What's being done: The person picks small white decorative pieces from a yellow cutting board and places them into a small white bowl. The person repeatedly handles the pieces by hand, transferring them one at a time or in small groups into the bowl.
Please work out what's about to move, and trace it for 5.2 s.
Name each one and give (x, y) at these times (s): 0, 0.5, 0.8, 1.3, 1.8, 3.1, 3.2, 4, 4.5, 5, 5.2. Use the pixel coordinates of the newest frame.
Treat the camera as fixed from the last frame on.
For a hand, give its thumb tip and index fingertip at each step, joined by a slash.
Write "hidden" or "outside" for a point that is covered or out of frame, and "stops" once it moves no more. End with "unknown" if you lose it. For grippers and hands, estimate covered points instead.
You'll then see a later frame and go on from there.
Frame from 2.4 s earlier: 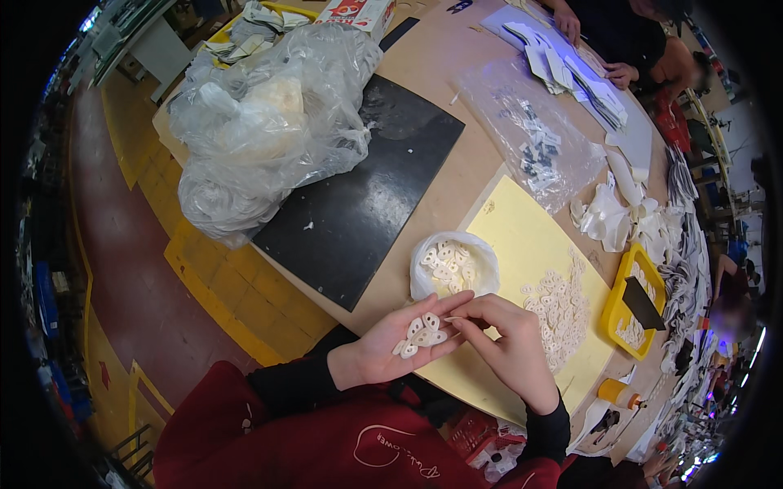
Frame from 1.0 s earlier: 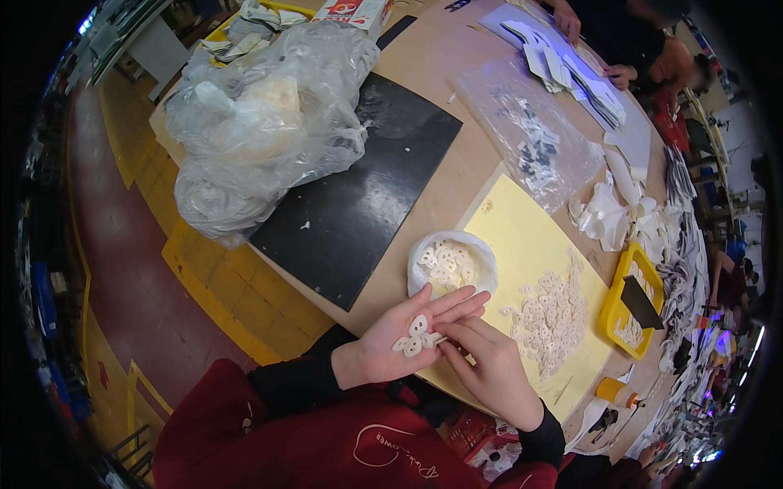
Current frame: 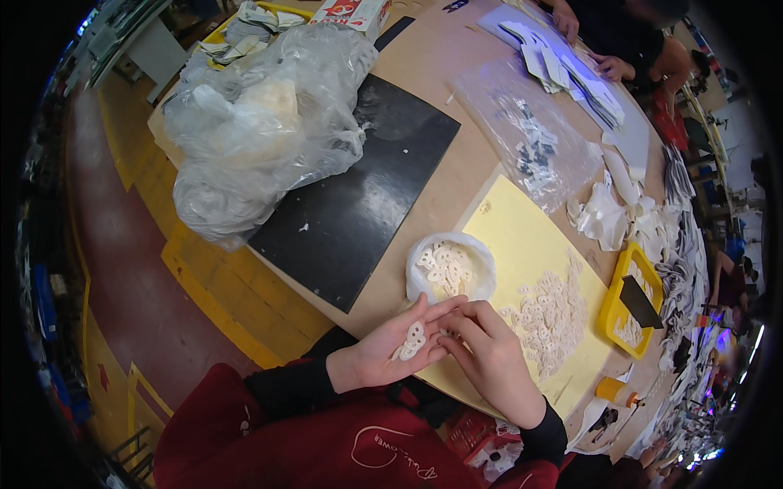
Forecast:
handful of small white decorative pieces: hidden hidden hidden hidden hidden hidden hidden (457, 349) (432, 348) stops
left hand: (423, 293)/(459, 302) (425, 293)/(469, 312) (422, 292)/(464, 312) (433, 296)/(474, 313) (425, 303)/(440, 332) (469, 342)/(483, 333) (483, 339)/(505, 350) (470, 321)/(489, 330) (449, 314)/(476, 323) (444, 306)/(474, 316) (445, 305)/(475, 317)
right hand: (447, 345)/(445, 323) (446, 349)/(428, 326) (459, 310)/(453, 286) (438, 349)/(428, 327) (508, 297)/(513, 266) (554, 322)/(559, 320) (536, 339)/(540, 334) (479, 356)/(489, 335) (480, 318)/(483, 308) (453, 346)/(458, 333) (454, 347)/(458, 332)

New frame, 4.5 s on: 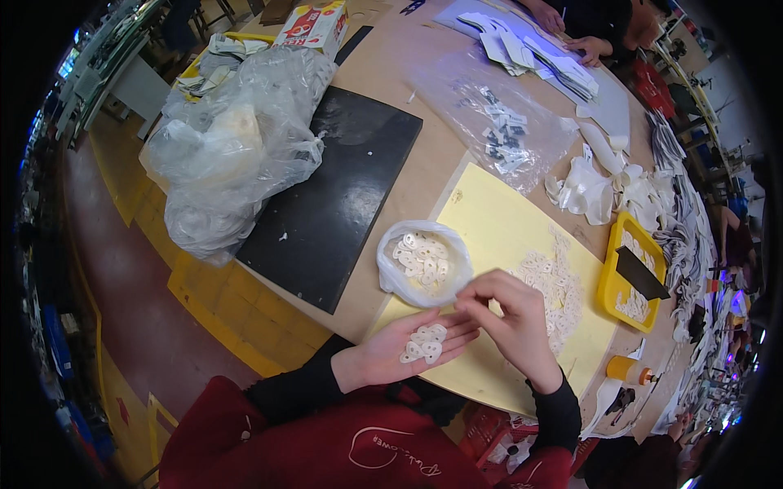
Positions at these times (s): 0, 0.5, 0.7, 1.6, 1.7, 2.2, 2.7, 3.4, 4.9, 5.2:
handful of small white decorative pieces: (425, 344) (426, 342) (428, 342) (426, 352) (427, 352) (422, 350) (420, 345) (421, 339) (433, 363) hidden
left hand: (436, 308)/(467, 315) (430, 300)/(461, 307) (431, 299)/(463, 308) (426, 302)/(460, 317) (425, 301)/(461, 316) (421, 294)/(457, 314) (439, 298)/(473, 315) (439, 298)/(474, 311) (465, 324)/(492, 334) (469, 321)/(491, 333)
right hand: (461, 307)/(463, 296) (441, 339)/(444, 325) (443, 339)/(443, 324) (441, 348)/(432, 330) (447, 347)/(436, 331) (436, 354)/(422, 323) (445, 360)/(432, 333) (470, 313)/(463, 284) (514, 310)/(523, 304) (459, 363)/(457, 348)

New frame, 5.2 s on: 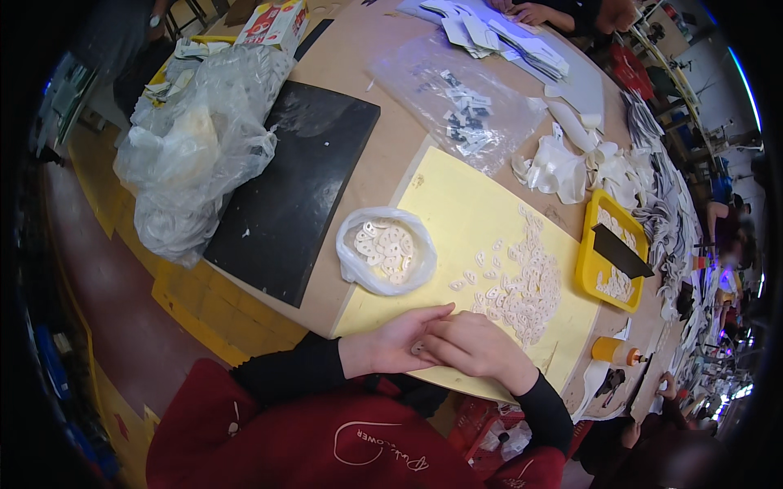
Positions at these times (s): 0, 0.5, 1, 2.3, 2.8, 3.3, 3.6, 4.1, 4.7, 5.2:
handful of small white decorative pieces: hidden (420, 328) (409, 330) (401, 327) (397, 329) (400, 327) (400, 325) (397, 327) stops
left hand: (441, 308)/(465, 320) (433, 303)/(451, 307) (425, 303)/(456, 306) (416, 292)/(450, 302) (403, 290)/(432, 299) (414, 287)/(450, 298) (408, 286)/(441, 296) (414, 284)/(449, 297) (406, 285)/(435, 302) (403, 278)/(445, 296)
right hand: (433, 352)/(429, 336) (446, 327)/(445, 302) (464, 299)/(459, 287) (446, 287)/(441, 266) (420, 333)/(416, 311) (442, 291)/(442, 275) (416, 331)/(414, 298) (439, 304)/(443, 295) (407, 321)/(413, 311) (409, 334)/(403, 310)

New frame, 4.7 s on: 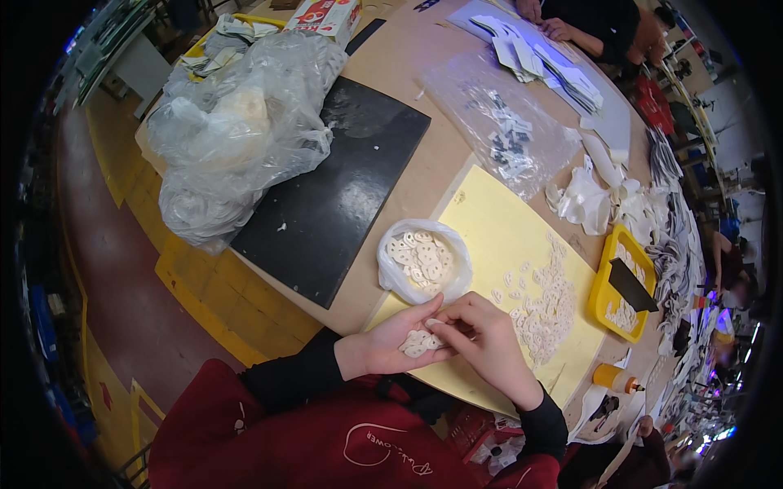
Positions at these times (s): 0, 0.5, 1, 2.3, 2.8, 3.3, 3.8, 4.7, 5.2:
handful of small white decorative pieces: (420, 342) (415, 339) (413, 340) (418, 342) (423, 346) (417, 343) (421, 353) (433, 365) hidden
left hand: (433, 295)/(459, 315) (432, 288)/(469, 310) (429, 288)/(471, 310) (439, 295)/(475, 311) (444, 294)/(477, 314) (420, 288)/(459, 304) (441, 298)/(478, 318) (468, 321)/(495, 337) (487, 329)/(510, 341)
right hand: (435, 331)/(441, 322) (436, 345)/(434, 320) (455, 328)/(451, 314) (459, 302)/(461, 281) (431, 346)/(430, 329) (431, 344)/(424, 311) (427, 346)/(426, 330) (522, 327)/(527, 319) (458, 376)/(457, 363)

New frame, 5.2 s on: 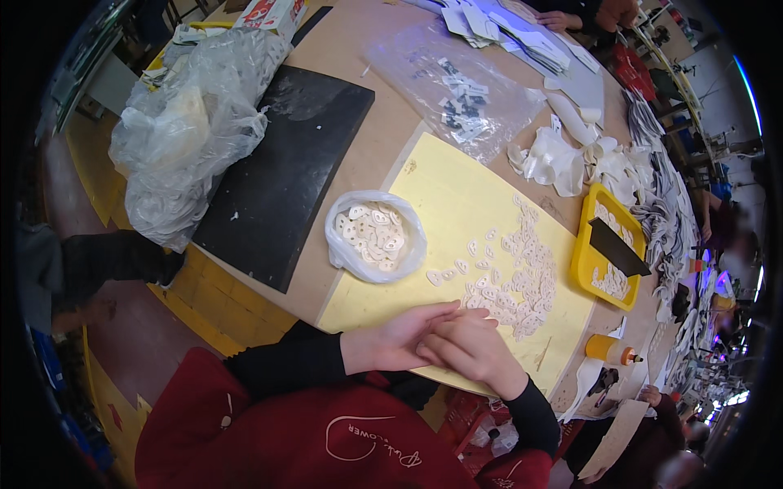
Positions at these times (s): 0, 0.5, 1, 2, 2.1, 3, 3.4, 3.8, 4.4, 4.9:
handful of small white decorative pieces: hidden (420, 329) (409, 319) (382, 310) (386, 314) (401, 322) stops
left hand: (457, 304)/(486, 316) (433, 297)/(452, 312) (429, 287)/(459, 297) (400, 276)/(437, 282) (404, 279)/(440, 285) (416, 284)/(445, 298) (407, 280)/(441, 293) (409, 281)/(435, 294) (410, 281)/(446, 293) (413, 280)/(447, 290)
right hand: (429, 357)/(425, 342) (439, 338)/(441, 313) (464, 303)/(459, 290) (418, 378)/(407, 362) (428, 372)/(420, 354) (444, 305)/(437, 297) (423, 265)/(418, 238) (415, 327)/(413, 310) (431, 267)/(424, 240) (411, 327)/(413, 309)

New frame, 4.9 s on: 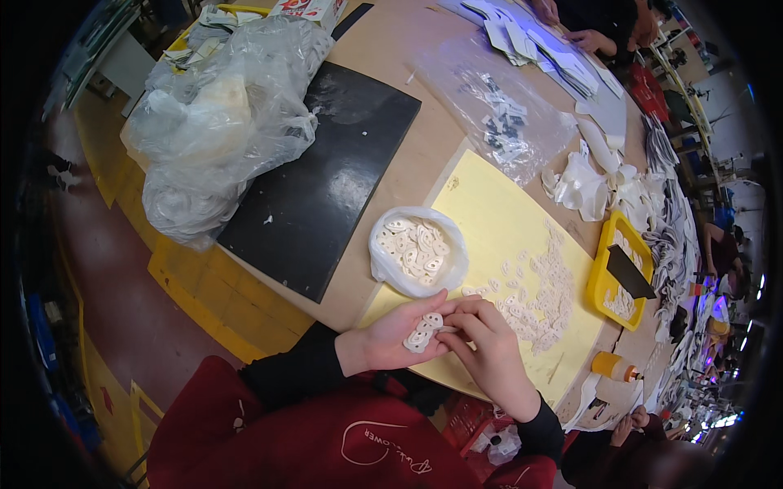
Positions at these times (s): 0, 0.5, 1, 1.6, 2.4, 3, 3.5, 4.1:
left hand: (444, 293)/(474, 304) (441, 290)/(470, 300) (437, 291)/(470, 310) (436, 277)/(479, 302) (431, 276)/(472, 299) (437, 278)/(484, 298) (437, 294)/(467, 306) (457, 309)/(479, 318)
right hand: (442, 340)/(447, 322) (464, 292)/(461, 263) (457, 333)/(444, 311) (436, 349)/(412, 321) (456, 298)/(452, 256) (432, 350)/(420, 331) (434, 333)/(436, 322) (510, 316)/(530, 284)

